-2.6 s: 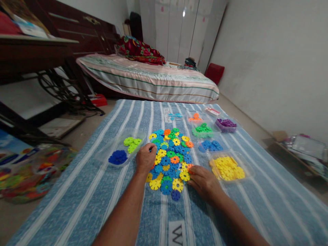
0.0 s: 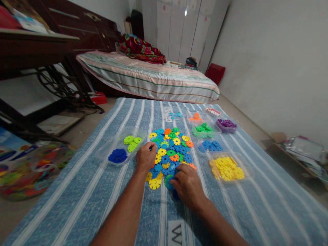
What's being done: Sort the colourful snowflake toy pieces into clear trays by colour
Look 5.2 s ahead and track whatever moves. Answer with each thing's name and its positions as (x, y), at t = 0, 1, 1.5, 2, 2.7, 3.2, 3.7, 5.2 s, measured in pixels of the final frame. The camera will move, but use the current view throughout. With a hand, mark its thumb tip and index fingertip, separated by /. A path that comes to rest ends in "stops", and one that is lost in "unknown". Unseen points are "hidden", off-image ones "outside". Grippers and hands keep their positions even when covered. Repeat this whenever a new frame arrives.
green snowflake piece: (168, 179) (168, 179) (168, 179) (168, 179) (168, 185) (207, 130) hidden hidden
right hand: (172, 180)/(175, 183) (190, 172)/(187, 174) (179, 182)/(179, 185) (171, 181)/(171, 178) (172, 183)/(172, 184) (208, 134)/(206, 135) (185, 170)/(184, 176) (181, 191)/(179, 183)

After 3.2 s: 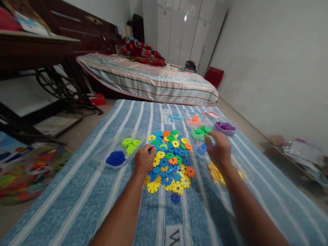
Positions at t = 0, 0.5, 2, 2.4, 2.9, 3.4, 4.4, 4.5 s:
yellow snowflake piece: (185, 181) (185, 181) (185, 181) (185, 181) (185, 181) (185, 182) (220, 173) hidden
right hand: (206, 137)/(205, 138) (183, 173)/(182, 179) (180, 195)/(178, 187) (194, 180)/(194, 183) (200, 179)/(198, 175) (185, 186)/(183, 181) (215, 168)/(211, 167) (197, 176)/(193, 175)

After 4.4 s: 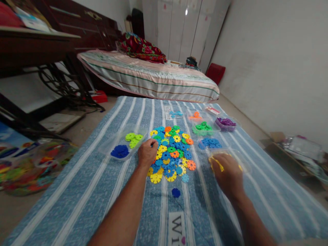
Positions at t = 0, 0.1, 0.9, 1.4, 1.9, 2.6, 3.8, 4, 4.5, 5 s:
small light blue snowflake piece: hidden hidden hidden (180, 172) (184, 168) (184, 170) (177, 102) hidden hidden hidden
right hand: (214, 160)/(211, 160) (197, 168)/(193, 167) (181, 174)/(179, 173) (182, 172)/(180, 177) (187, 171)/(185, 174) (188, 171)/(186, 177) (182, 105)/(183, 107) (181, 135)/(181, 139) (188, 179)/(187, 174) (186, 173)/(186, 177)

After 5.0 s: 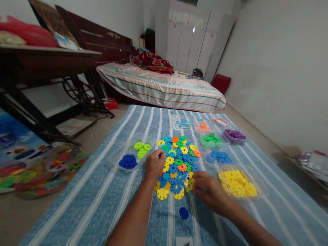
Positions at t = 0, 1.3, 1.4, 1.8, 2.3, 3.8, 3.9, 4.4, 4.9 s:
orange snowflake piece: hidden hidden hidden hidden hidden (177, 178) (177, 178) (177, 178) (185, 205)
left hand: (163, 154)/(165, 155) (163, 154)/(165, 155) (163, 154)/(166, 155) (163, 154)/(165, 155) (164, 154)/(166, 155) (171, 154)/(171, 155) (175, 155)/(174, 156) (176, 156)/(175, 158) (185, 212)/(183, 209)
right hand: (195, 189)/(195, 194) (193, 194)/(190, 191) (192, 194)/(189, 191) (190, 191)/(188, 184) (197, 187)/(192, 185) (202, 163)/(198, 167) (202, 163)/(198, 166) (203, 162)/(199, 167) (202, 164)/(199, 169)

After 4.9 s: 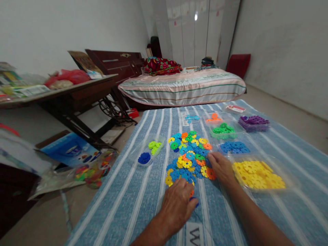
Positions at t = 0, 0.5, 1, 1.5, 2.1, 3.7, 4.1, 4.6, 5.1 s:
dark blue snowflake piece: (195, 202) (193, 204) (148, 153) hidden hidden hidden hidden hidden hidden
blue snowflake piece: hidden hidden hidden hidden hidden (171, 169) (171, 169) (173, 168) (217, 138)
left hand: (194, 200)/(193, 197) (193, 209)/(194, 209) (147, 154)/(149, 157) unknown

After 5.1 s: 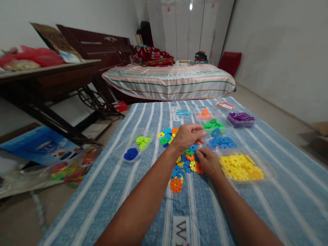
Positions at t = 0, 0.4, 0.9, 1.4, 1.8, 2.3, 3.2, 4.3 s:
small light blue snowflake piece: hidden hidden hidden hidden (168, 172) (165, 167) (175, 107) hidden
left hand: (205, 135)/(204, 133) (170, 164)/(168, 167) (165, 176)/(166, 175) (172, 175)/(173, 174) (170, 177)/(172, 176) (168, 171)/(166, 170) (176, 104)/(175, 104) (165, 172)/(165, 172)

